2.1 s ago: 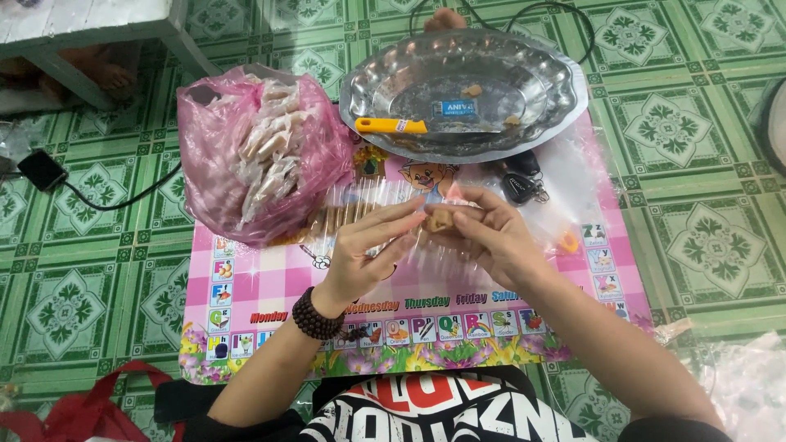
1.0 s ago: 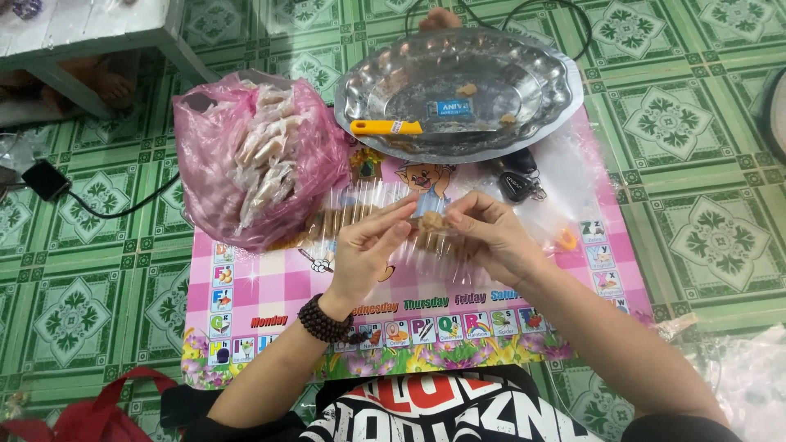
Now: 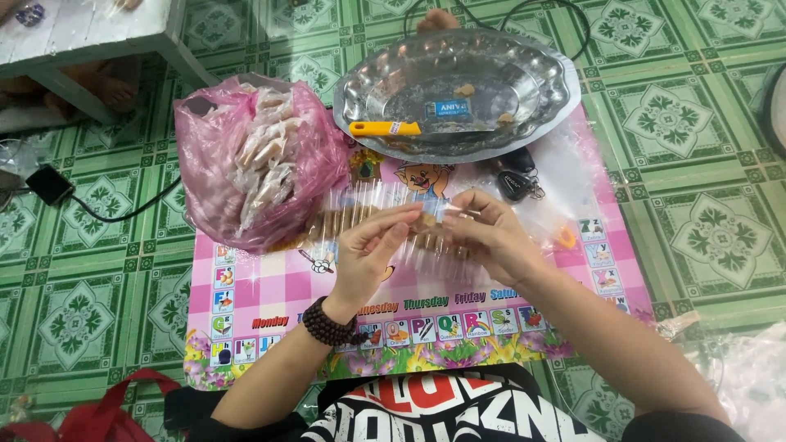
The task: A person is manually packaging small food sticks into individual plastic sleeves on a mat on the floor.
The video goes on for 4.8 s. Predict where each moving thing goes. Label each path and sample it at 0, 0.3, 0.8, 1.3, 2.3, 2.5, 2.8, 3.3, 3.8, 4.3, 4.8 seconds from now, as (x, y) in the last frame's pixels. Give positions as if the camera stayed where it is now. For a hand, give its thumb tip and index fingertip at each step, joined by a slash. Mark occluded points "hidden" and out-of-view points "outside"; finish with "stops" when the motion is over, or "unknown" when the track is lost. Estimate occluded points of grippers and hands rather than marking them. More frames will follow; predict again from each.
brown food stick in clear plastic wrapper: (427, 221) (420, 223) (420, 222) (425, 227) (427, 224) (418, 224) (412, 228) (424, 245) (418, 238) (411, 236) (419, 234)
left hand: (406, 225)/(417, 210) (397, 224)/(409, 215) (400, 221)/(412, 211) (427, 241)/(426, 218) (420, 228)/(426, 223) (409, 226)/(418, 218) (413, 228)/(420, 220) (424, 245)/(426, 248) (417, 233)/(426, 244) (418, 245)/(418, 235) (418, 250)/(413, 221)
right hand: (447, 220)/(455, 214) (458, 203)/(446, 209) (438, 225)/(441, 214) (437, 224)/(438, 219) (443, 222)/(446, 187) (434, 226)/(433, 193) (429, 242)/(431, 217) (425, 254)/(430, 280) (431, 244)/(427, 271) (423, 239)/(422, 240) (429, 250)/(430, 241)

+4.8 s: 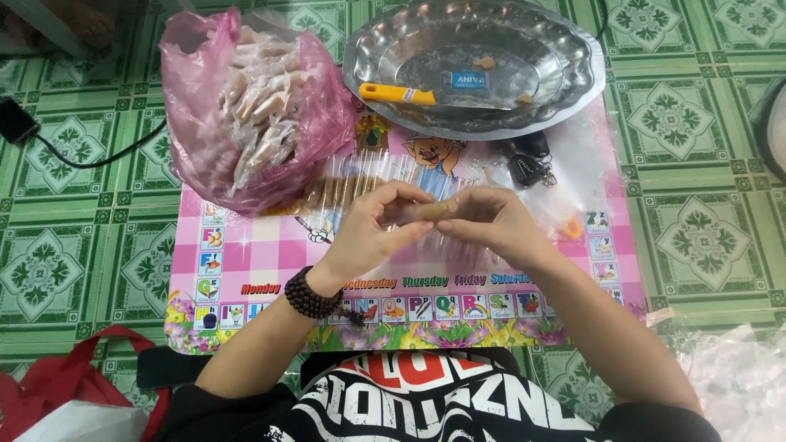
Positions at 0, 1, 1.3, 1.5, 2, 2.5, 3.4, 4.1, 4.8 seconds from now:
left hand: (432, 228)/(430, 197) (425, 222)/(410, 159) (426, 215)/(414, 156) (417, 212)/(407, 156) (422, 215)/(404, 151) (414, 199)/(410, 152) (422, 217)/(402, 144) (419, 215)/(410, 147) (421, 221)/(413, 150)
right hand: (442, 229)/(443, 219) (446, 220)/(447, 214) (450, 217)/(448, 210) (452, 210)/(447, 214) (456, 205)/(452, 225) (459, 196)/(450, 233) (457, 219)/(446, 209) (458, 228)/(448, 199) (448, 224)/(440, 218)

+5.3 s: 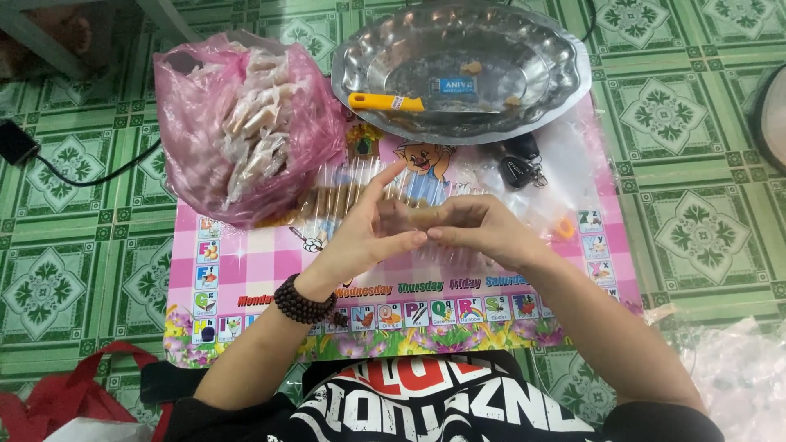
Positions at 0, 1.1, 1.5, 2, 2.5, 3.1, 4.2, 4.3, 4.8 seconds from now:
brown food stick in clear plastic wrapper: (421, 216) (425, 221) (424, 217) (415, 218) (413, 229) (415, 240) (417, 233) (417, 233) (421, 244)
left hand: (426, 243)/(403, 165) (420, 237)/(415, 238) (420, 228)/(417, 234) (414, 231)/(418, 236) (420, 247)/(423, 241) (412, 252)/(424, 252) (417, 248)/(418, 262) (417, 246)/(422, 261) (419, 254)/(426, 268)
right hand: (429, 238)/(429, 230) (436, 234)/(423, 231) (434, 227)/(413, 226) (440, 215)/(431, 229) (434, 226)/(429, 237) (434, 259)/(434, 256) (437, 241)/(436, 267) (435, 239)/(431, 264) (437, 264)/(424, 265)

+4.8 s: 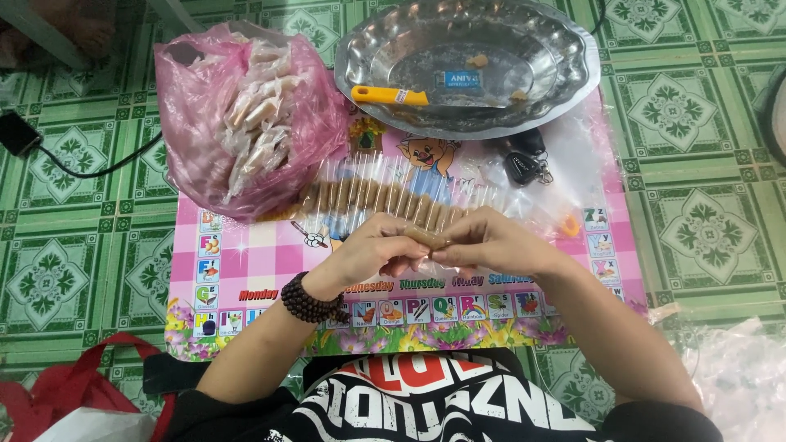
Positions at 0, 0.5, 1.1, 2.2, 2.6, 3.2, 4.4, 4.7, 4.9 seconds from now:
brown food stick in clear plastic wrapper: (425, 238) (426, 242) (425, 247) (427, 213) (427, 220) (431, 226) (417, 224) (418, 227) (416, 221)
left hand: (423, 249)/(430, 262) (420, 248)/(434, 259) (417, 253)/(431, 260) (410, 209)/(420, 234) (397, 205)/(407, 232) (384, 209)/(413, 208) (425, 242)/(425, 241) (421, 235)/(430, 244) (420, 227)/(426, 240)
right hand: (441, 258)/(428, 259) (439, 265)/(448, 285) (441, 266)/(436, 275) (431, 239)/(432, 238) (429, 237)/(422, 243) (437, 240)/(430, 250) (436, 238)/(429, 240) (431, 237)/(426, 251) (435, 230)/(430, 245)

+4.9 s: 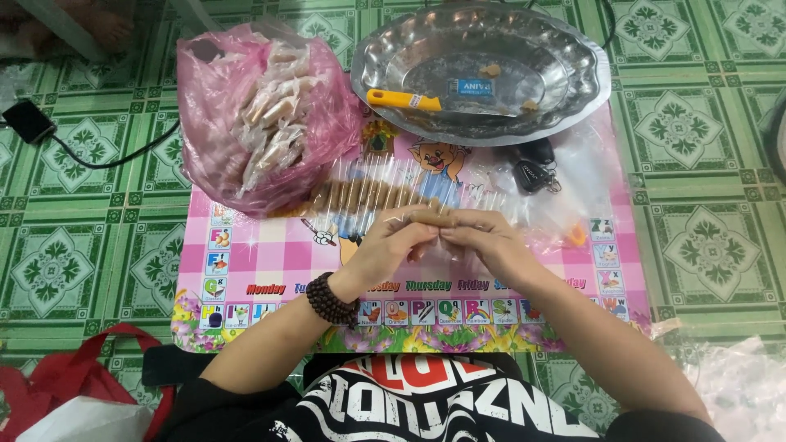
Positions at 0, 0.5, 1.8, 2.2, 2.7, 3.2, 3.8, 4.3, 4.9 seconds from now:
left hand: (435, 226)/(440, 239) (408, 200)/(425, 229) (438, 234)/(440, 245) (428, 228)/(453, 224) (421, 206)/(428, 218) (417, 202)/(414, 228) (413, 204)/(411, 238) (425, 213)/(412, 232) (428, 226)/(424, 195)
right hand: (449, 229)/(443, 245) (453, 223)/(434, 235) (455, 232)/(428, 239) (457, 230)/(425, 232) (449, 233)/(430, 223) (439, 231)/(420, 223) (443, 228)/(424, 225) (439, 228)/(421, 225) (445, 218)/(437, 223)

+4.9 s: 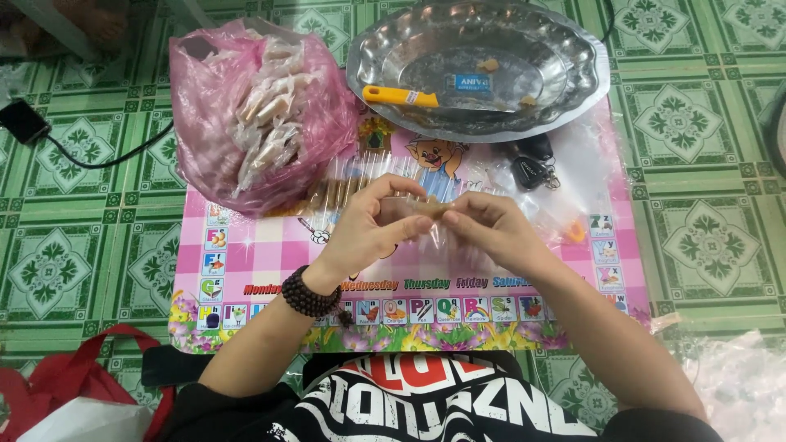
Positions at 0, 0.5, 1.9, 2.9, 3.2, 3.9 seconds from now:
brown food stick in clear plastic wrapper: (432, 210) (435, 213) (440, 224) (444, 215) (441, 217) (437, 210)
left hand: (429, 224)/(425, 192) (436, 236)/(437, 201) (428, 238)/(427, 240) (433, 213)/(446, 205) (437, 215)/(439, 199) (435, 208)/(438, 194)
right hand: (447, 216)/(438, 221) (453, 211)/(442, 221) (449, 227)/(428, 236) (465, 216)/(460, 224) (443, 214)/(445, 212) (449, 213)/(467, 195)

